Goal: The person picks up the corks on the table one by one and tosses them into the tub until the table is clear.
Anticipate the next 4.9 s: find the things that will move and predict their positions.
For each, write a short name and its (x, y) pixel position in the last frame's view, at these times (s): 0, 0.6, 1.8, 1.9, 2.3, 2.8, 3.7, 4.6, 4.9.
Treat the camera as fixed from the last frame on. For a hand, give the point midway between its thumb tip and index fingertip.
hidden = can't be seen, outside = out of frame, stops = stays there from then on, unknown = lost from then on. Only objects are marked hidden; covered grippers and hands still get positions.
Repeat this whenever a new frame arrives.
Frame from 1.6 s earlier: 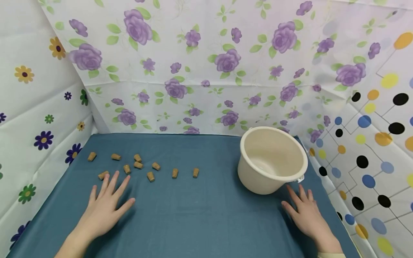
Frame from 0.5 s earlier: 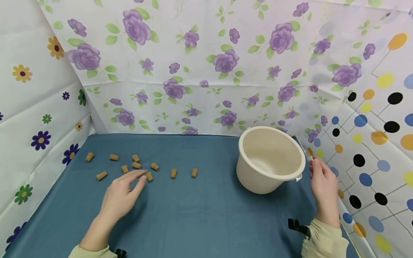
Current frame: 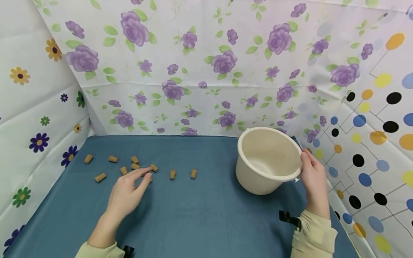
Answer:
cream plastic tub: (268, 161) (264, 160) (243, 161) stops
left hand: (152, 170) (163, 166) (180, 160) (183, 159) (187, 161) (193, 167) (193, 175) (193, 170) (192, 166)
right hand: (299, 148) (293, 148) (269, 144) stops

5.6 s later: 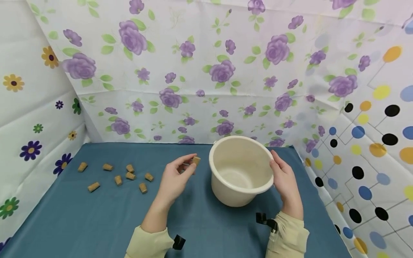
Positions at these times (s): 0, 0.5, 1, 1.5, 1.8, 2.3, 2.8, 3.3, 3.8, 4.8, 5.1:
brown cork: (196, 161) (204, 162) (220, 163) (229, 164) (238, 164) (242, 167) (248, 170) hidden hidden hidden hidden
left hand: (195, 158) (203, 159) (217, 160) (227, 160) (237, 161) (241, 164) (246, 168) (246, 169) (245, 168) (239, 165) (239, 166)

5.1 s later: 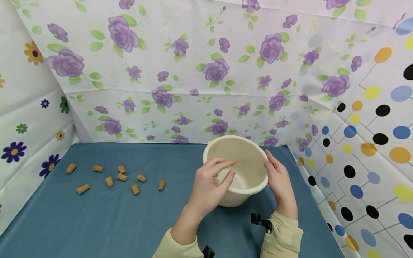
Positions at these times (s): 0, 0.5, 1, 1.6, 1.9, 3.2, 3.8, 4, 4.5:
left hand: (233, 166) (230, 166) (224, 162) (210, 161) (206, 162) (166, 168) stops

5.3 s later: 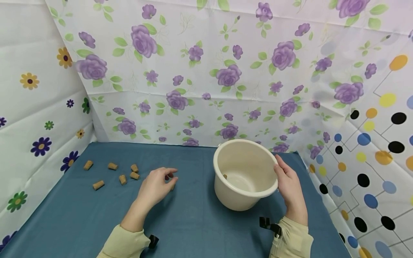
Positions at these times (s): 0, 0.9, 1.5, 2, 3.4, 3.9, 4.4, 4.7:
left hand: (177, 174) (175, 177) (175, 179) (173, 180) (173, 186) (172, 187) (172, 181) (170, 179)

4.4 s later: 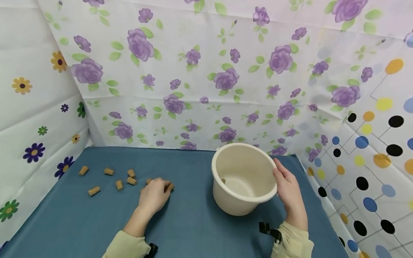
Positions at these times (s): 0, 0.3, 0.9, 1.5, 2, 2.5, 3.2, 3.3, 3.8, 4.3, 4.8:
brown cork: (170, 187) (168, 186) (168, 184) (168, 180) (169, 179) (167, 178) (167, 177) (167, 177) (166, 176) (172, 171) (182, 167)
left hand: (170, 185) (167, 183) (167, 182) (167, 178) (167, 178) (166, 177) (166, 175) (166, 175) (165, 175) (172, 171) (181, 167)

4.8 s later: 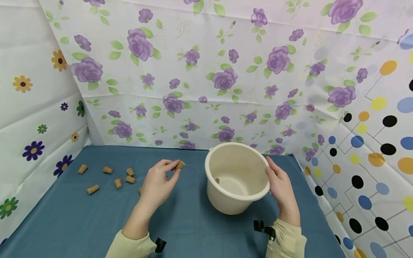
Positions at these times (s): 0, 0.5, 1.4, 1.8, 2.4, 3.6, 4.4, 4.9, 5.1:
brown cork: (181, 166) (196, 162) (212, 165) (221, 168) (223, 169) (232, 168) (230, 191) hidden hidden
left hand: (179, 165) (194, 161) (210, 163) (220, 167) (221, 168) (230, 167) (229, 169) (214, 168) (200, 170)

